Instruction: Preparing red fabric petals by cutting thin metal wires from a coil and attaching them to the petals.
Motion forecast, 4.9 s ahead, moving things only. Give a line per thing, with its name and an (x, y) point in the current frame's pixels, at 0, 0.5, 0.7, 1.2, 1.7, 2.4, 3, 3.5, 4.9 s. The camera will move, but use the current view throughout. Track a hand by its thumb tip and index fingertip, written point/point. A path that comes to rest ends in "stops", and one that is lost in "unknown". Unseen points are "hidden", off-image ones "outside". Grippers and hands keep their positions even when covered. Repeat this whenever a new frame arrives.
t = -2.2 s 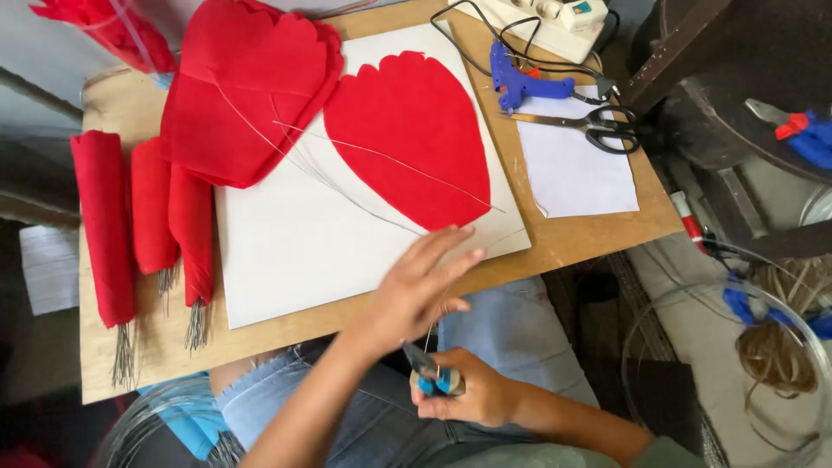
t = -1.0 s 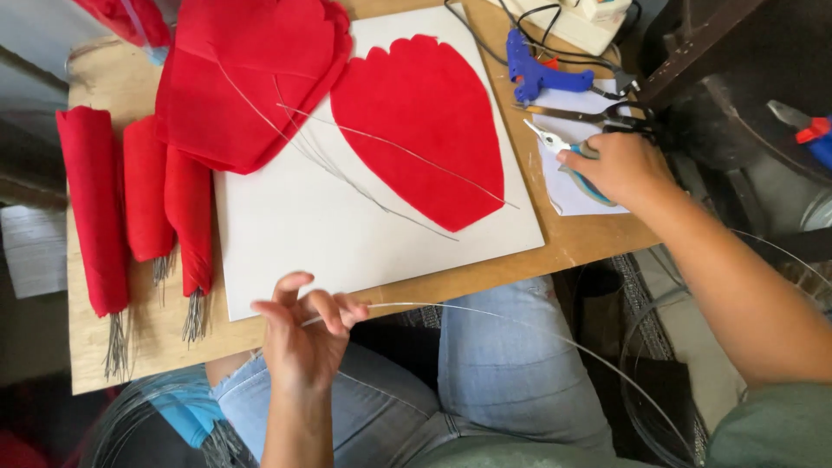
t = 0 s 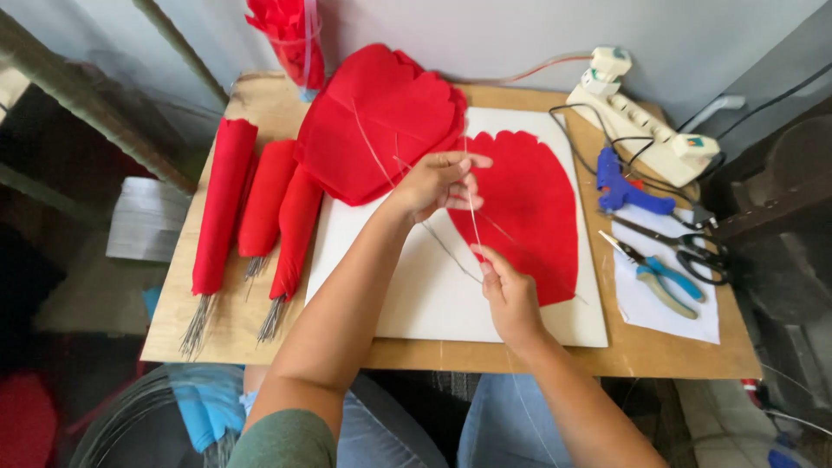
long thin wire end from the coil: (477, 237) (467, 247) (465, 246) (457, 237) (443, 236) (418, 225) (465, 220) (451, 221) (411, 238)
left hand: (469, 161)/(486, 162) (459, 162)/(471, 166) (453, 160)/(467, 163) (441, 163)/(450, 161) (421, 153)/(434, 146) (367, 128)/(377, 121) (468, 188)/(477, 167) (455, 180)/(462, 156) (369, 133)/(365, 137)
right hand: (486, 267)/(474, 247) (482, 300)/(469, 277) (486, 315)/(475, 289) (480, 312)/(471, 286) (465, 308)/(459, 280) (481, 341)/(462, 330) (472, 283)/(464, 259) (465, 298)/(450, 283) (473, 357)/(453, 354)

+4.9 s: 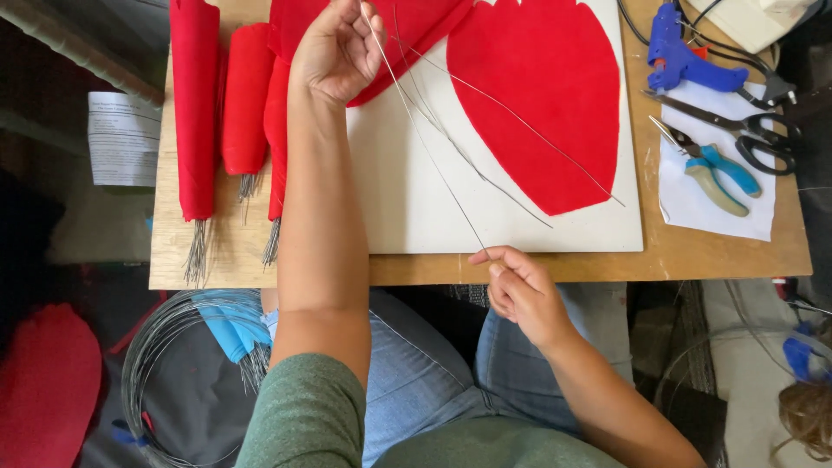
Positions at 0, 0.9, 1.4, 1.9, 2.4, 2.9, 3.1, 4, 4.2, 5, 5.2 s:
long thin wire end from the coil: (419, 137) (448, 140) (477, 138) (465, 135) (477, 139) (484, 135) (536, 109) (746, 121) (759, 118) (811, 123) (769, 116)
cut length of thin wire: (514, 114) (514, 114) (514, 114) (514, 114) (514, 114) (514, 114) (514, 114) (522, 116) (521, 117) (586, 98) (697, 89)
left hand: outside/(351, 4) (411, 18)/(411, 9) (458, 48)/(452, 43) (447, 42)/(449, 29) (473, 88)/(479, 66) (486, 112)/(494, 91) (463, 81)/(459, 69) (500, 112)/(505, 117) (497, 107)/(503, 115) (546, 88)/(536, 84) outside
right hand: (494, 267)/(471, 264) (492, 251)/(472, 249) (494, 232)/(476, 212) (492, 235)/(473, 212) (491, 231)/(473, 207) (499, 225)/(484, 218) (541, 221)/(530, 220) (699, 231)/(699, 233) (704, 237)/(700, 237) (741, 282)/(728, 276) (703, 282)/(698, 276)

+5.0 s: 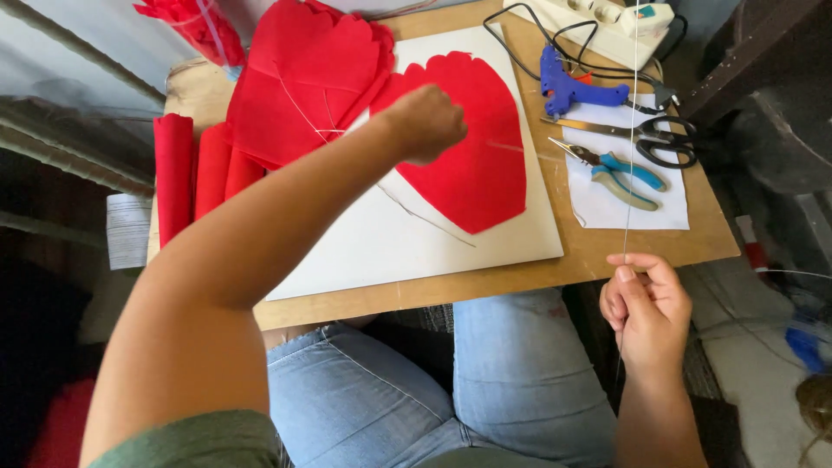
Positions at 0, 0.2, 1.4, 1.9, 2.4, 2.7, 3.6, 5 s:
long thin wire end from the coil: (633, 124) (607, 123) (414, 173) (402, 180) (417, 183) (430, 193) (430, 194) (422, 194)
cut length of thin wire: (455, 135) (460, 120) (388, 161) (363, 166) (385, 175) (400, 178) (397, 177) (391, 179)
left hand: (442, 132)/(434, 131) (427, 53)/(432, 57) (394, 134)/(408, 127) (385, 124)/(396, 128) (396, 129)/(410, 128) (419, 145)/(430, 144) (411, 133)/(419, 131) (408, 132)/(417, 135)
right hand: (623, 267)/(613, 264) (597, 273)/(596, 269) (460, 285)/(461, 289) (445, 308)/(452, 309) (391, 101)/(392, 95) (402, 98)/(406, 94) (398, 101)/(402, 95) (395, 102)/(390, 91)

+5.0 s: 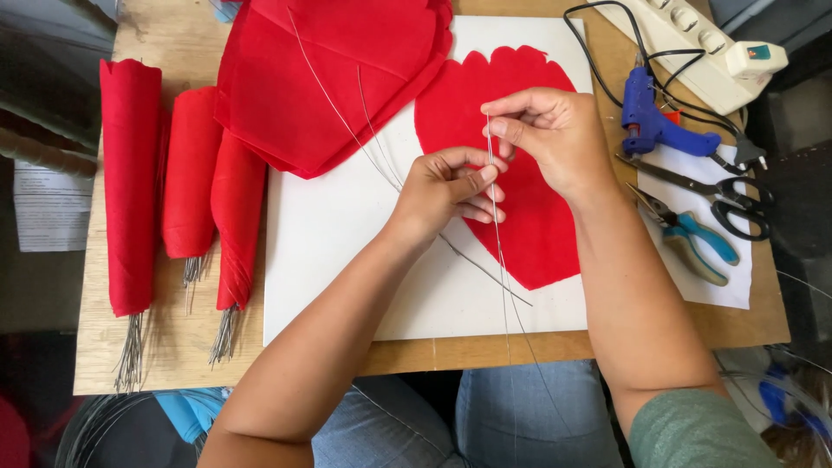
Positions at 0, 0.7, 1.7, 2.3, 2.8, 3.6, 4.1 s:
long thin wire end from the coil: (501, 254) (493, 254) (497, 256) (497, 253) (497, 254) (496, 249) (490, 240)
cut length of thin wire: (501, 260) (493, 261) (497, 262) (497, 259) (497, 260) (497, 255) (490, 246)
left hand: (496, 169)/(502, 171) (492, 168)/(502, 164) (498, 175)/(509, 169) (497, 175)/(509, 167) (496, 172)/(508, 169) (490, 170)/(498, 164) (476, 160)/(487, 152)
right hand: (487, 127)/(482, 109) (493, 125)/(487, 113) (489, 136)/(495, 126) (491, 133)/(495, 126) (488, 137)/(489, 120) (502, 116)/(502, 111) (475, 212)/(480, 213)

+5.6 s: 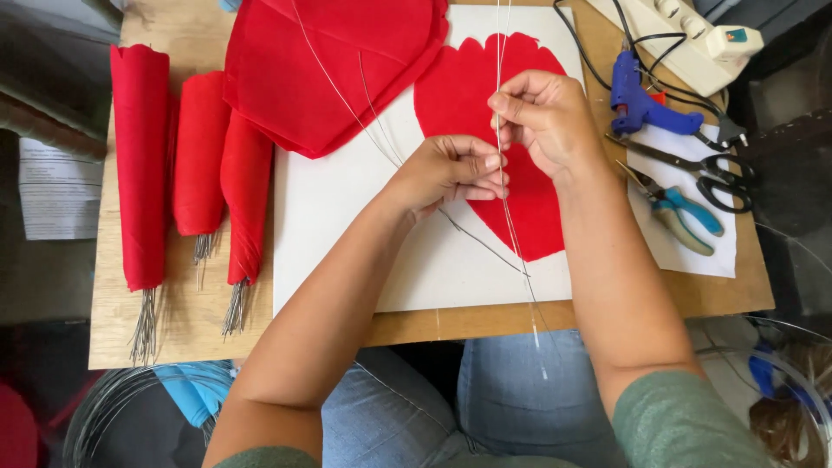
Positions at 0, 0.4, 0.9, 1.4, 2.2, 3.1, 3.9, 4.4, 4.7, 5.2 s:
long thin wire end from the coil: (504, 198) (502, 194) (514, 171) (526, 146) (496, 138) (489, 168) (550, 230) (534, 232) (418, 239) (388, 229)
cut length of thin wire: (504, 202) (502, 198) (513, 177) (524, 152) (496, 138) (489, 150) (550, 212) (527, 225) (403, 230) (379, 227)
left hand: (497, 163)/(503, 163) (506, 163)/(506, 166) (512, 186)/(514, 176) (521, 206)/(524, 199) (499, 183)/(508, 166) (494, 182)/(499, 163) (555, 350)/(557, 338) (586, 373)/(581, 358) (573, 335)/(560, 342) (521, 267)/(511, 280)
right hand: (489, 105)/(493, 101) (498, 102)/(501, 102) (516, 85)/(521, 88) (537, 71)/(539, 76) (540, 109)/(544, 104) (487, 228)/(488, 225) (540, 294)/(544, 285) (575, 330)/(556, 294) (653, 424)/(651, 368) (666, 216)/(688, 215)

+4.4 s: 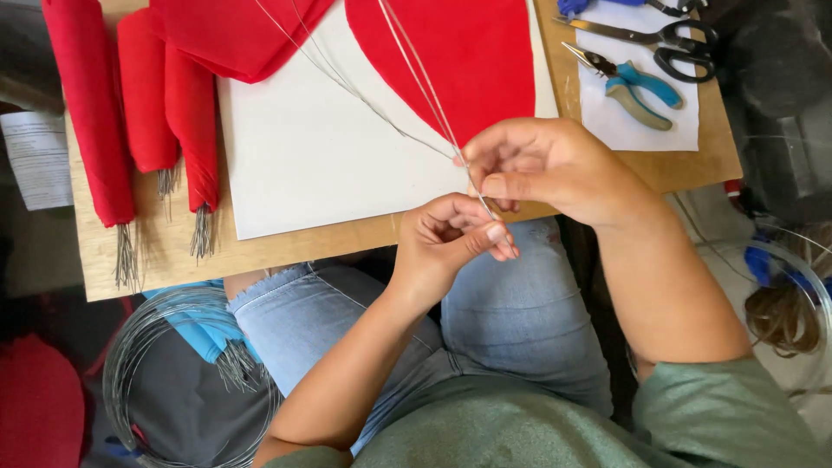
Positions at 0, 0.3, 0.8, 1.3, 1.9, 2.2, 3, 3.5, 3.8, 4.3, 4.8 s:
blue and grey needle-nose pliers: (620, 78) (620, 78) (622, 78) (713, 120) (513, 265) (519, 253) (519, 257) (498, 260) (499, 269) (519, 282) (520, 280)
long thin wire end from the coil: (433, 97) (296, 100) (261, 90) (244, 143) (277, 263) (358, 301) (406, 319) (378, 304) (351, 309) (324, 310) (382, 337)
cut length of thin wire: (424, 91) (276, 91) (250, 88) (233, 143) (266, 265) (351, 308) (402, 322) (372, 308) (345, 312) (318, 313) (376, 341)
left hand: (503, 232)/(500, 221) (468, 185)/(460, 195) (410, 124)/(405, 141) (433, 119)/(417, 130) (433, 186)/(420, 186) (468, 243)/(460, 224) (479, 265)/(465, 253) (455, 263)/(437, 249) (445, 266)/(431, 260) (468, 270)/(455, 274) (480, 286)/(477, 297)
right hand: (484, 189)/(464, 159) (557, 261)/(550, 208) (616, 95)/(640, 91) (720, 163)/(692, 134) (535, 294)/(504, 325) (543, 285)/(510, 316) (547, 286)/(539, 350) (520, 291)/(499, 326) (512, 299)/(475, 298) (498, 311)/(468, 271) (497, 303)/(473, 276)

